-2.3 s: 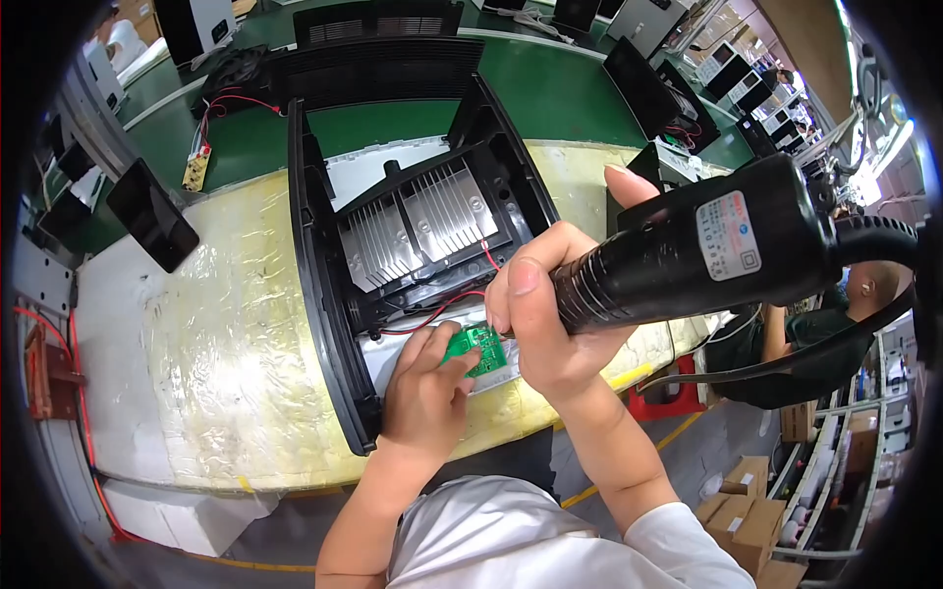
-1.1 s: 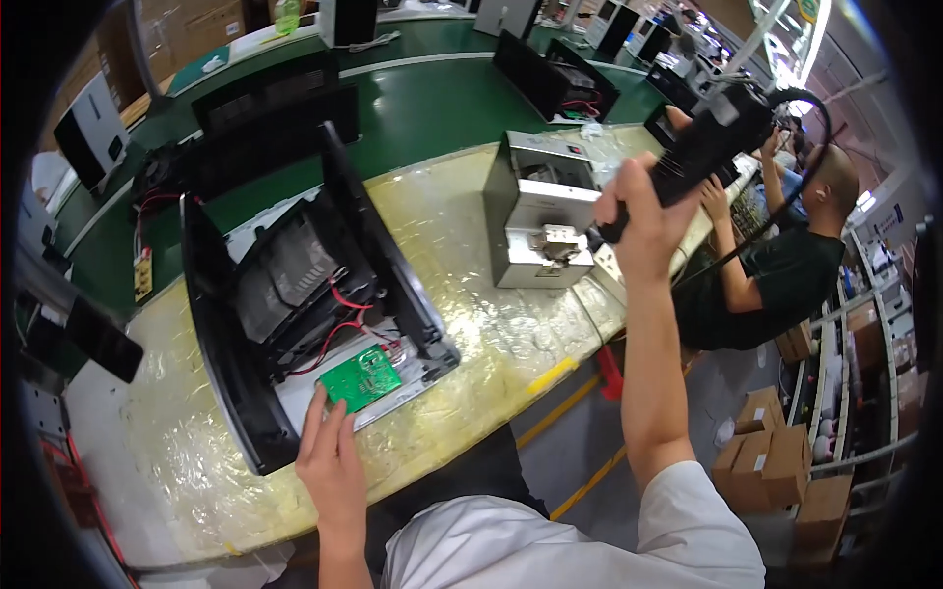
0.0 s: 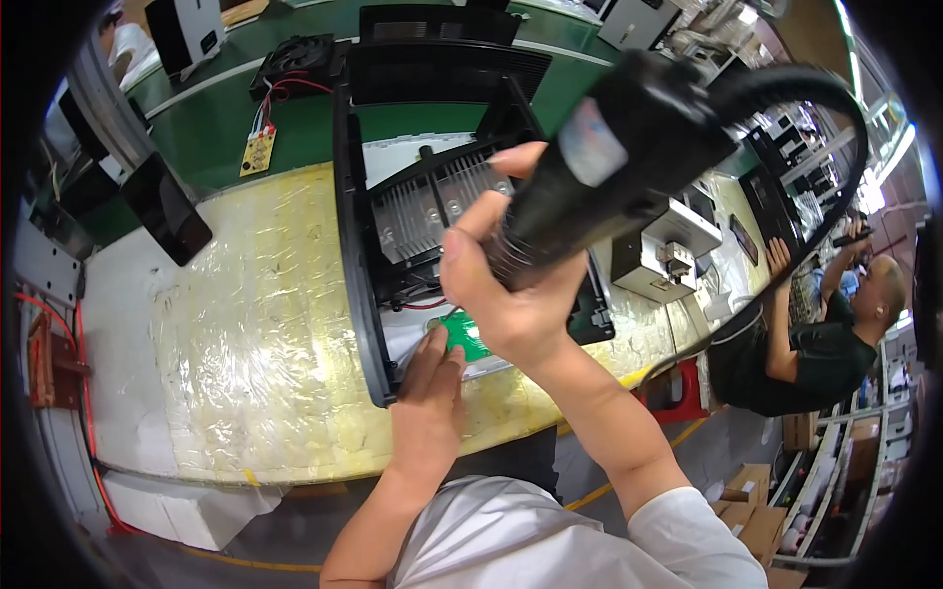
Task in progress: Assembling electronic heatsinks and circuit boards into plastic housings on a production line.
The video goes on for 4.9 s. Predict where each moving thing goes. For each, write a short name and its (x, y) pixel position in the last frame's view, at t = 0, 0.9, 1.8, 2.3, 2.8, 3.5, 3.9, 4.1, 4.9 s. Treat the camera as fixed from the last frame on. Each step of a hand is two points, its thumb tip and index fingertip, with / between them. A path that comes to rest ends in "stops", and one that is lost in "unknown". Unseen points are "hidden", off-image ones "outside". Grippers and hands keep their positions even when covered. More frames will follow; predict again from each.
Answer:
black electric screwdriver: (589, 169) (781, 210) (711, 290) (688, 247) (714, 228) (715, 316) stops
black and white plastic housing: (449, 243) (449, 243) (449, 243) (449, 243) (449, 243) (453, 235) (438, 247) (433, 251) (295, 166)
finned heatsink in black frame: (435, 211) (435, 211) (435, 211) (435, 211) (432, 194) (476, 237) (465, 252) (458, 256) (297, 139)
left hand: (451, 375)/(455, 357) (420, 391)/(417, 365) unknown
right hand: (446, 242)/(496, 172) (736, 208)/(740, 200) (542, 307)/(636, 198) (490, 291)/(533, 231) (679, 223)/(711, 207) (521, 246)/(513, 201) (509, 248)/(503, 207) (499, 251)/(495, 212) (368, 164)/(364, 130)

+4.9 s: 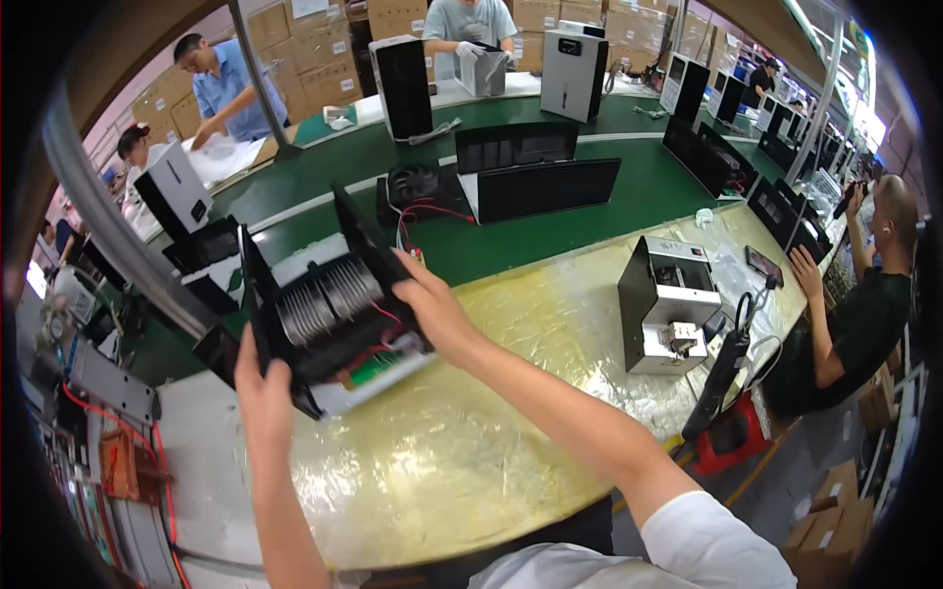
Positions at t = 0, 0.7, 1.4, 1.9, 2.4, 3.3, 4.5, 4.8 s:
black electric screwdriver: (718, 383) (718, 383) (718, 383) (718, 383) (718, 383) (718, 383) (704, 358) (834, 343)
black and white plastic housing: (332, 312) (406, 215) stops
black and white plastic housing: (533, 172) (518, 188) (494, 191) (466, 360) (446, 376) stops
finned heatsink in black frame: (327, 302) (404, 198) stops
finned heatsink in black frame: (420, 191) (423, 196) (260, 74) (186, 254) (231, 231) (482, 341) (430, 342) (430, 342)
green and tan wired circuit board: (414, 258) (414, 258) (439, 223) (348, 473) (443, 505) (487, 441) (470, 455) (478, 437)
left hand: (277, 361)/(261, 313) (410, 230)/(412, 166) (267, 128)/(194, 65) (165, 345)/(164, 287) (238, 308)/(237, 231) (490, 474)/(483, 454) (473, 485)/(483, 460) (484, 467)/(494, 442)
right hand: (397, 289)/(387, 257) (522, 197)/(506, 179) (448, 188)/(453, 174) (388, 290)/(406, 301) (327, 315)/(315, 73) (517, 370)/(470, 275) (698, 373)/(688, 347) (840, 365)/(821, 299)

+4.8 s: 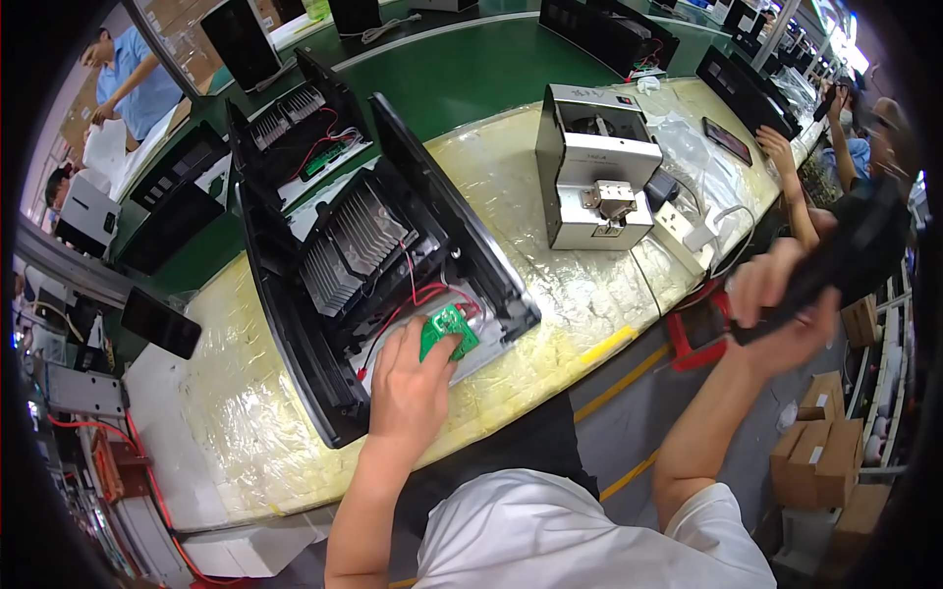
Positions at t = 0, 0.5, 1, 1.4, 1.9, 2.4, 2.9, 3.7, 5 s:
black electric screwdriver: (832, 262) (836, 231) (807, 129) (711, 62) (807, 302) (587, 221) (429, 182) (729, 80) (385, 212)
left hand: (450, 370)/(456, 341) (461, 364)/(466, 337) (452, 379)/(459, 350) (444, 383)/(451, 355) (467, 369)/(473, 340) (475, 374)/(485, 344) (465, 370)/(469, 352) (428, 392)/(422, 374) (450, 388)/(448, 358)
right hand: (841, 292)/(821, 207) (848, 217)/(853, 114) (754, 93)/(735, 83) (657, 80)/(659, 31) (672, 282)/(649, 309) (420, 265)/(453, 175) (395, 273)/(397, 207) (675, 92)/(682, 93) (364, 294)/(376, 210)

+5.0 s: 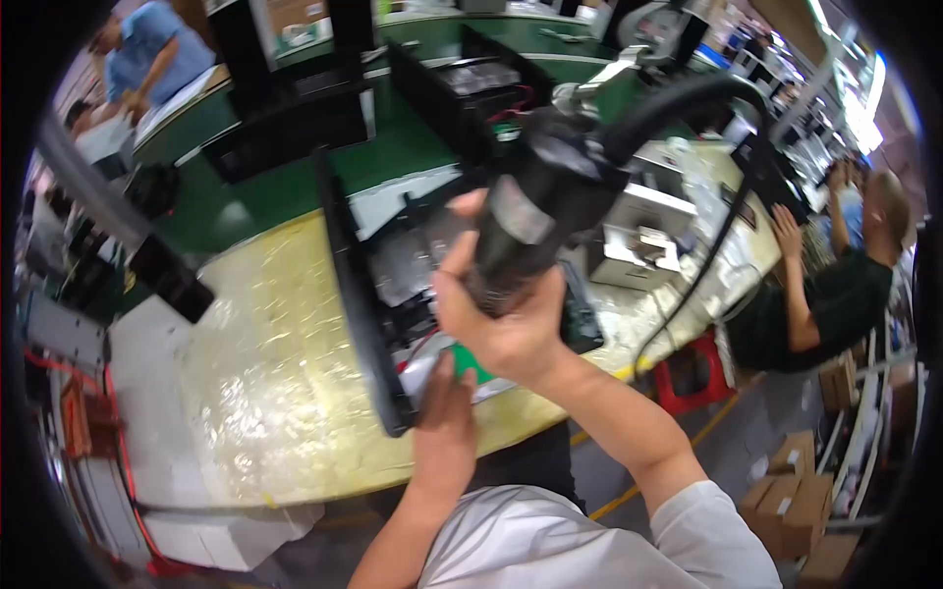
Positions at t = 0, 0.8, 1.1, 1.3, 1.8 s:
black electric screwdriver: (538, 199) (729, 135) (839, 280) (738, 316) (693, 320)
left hand: (460, 410)/(465, 379) (438, 422)/(434, 393) (480, 421)/(468, 386) (479, 416)/(469, 382) (485, 416)/(478, 379)
right hand: (437, 286)/(470, 209) (685, 147)/(697, 113) (871, 244)/(850, 269) (654, 344)/(686, 285) (521, 347)/(578, 257)

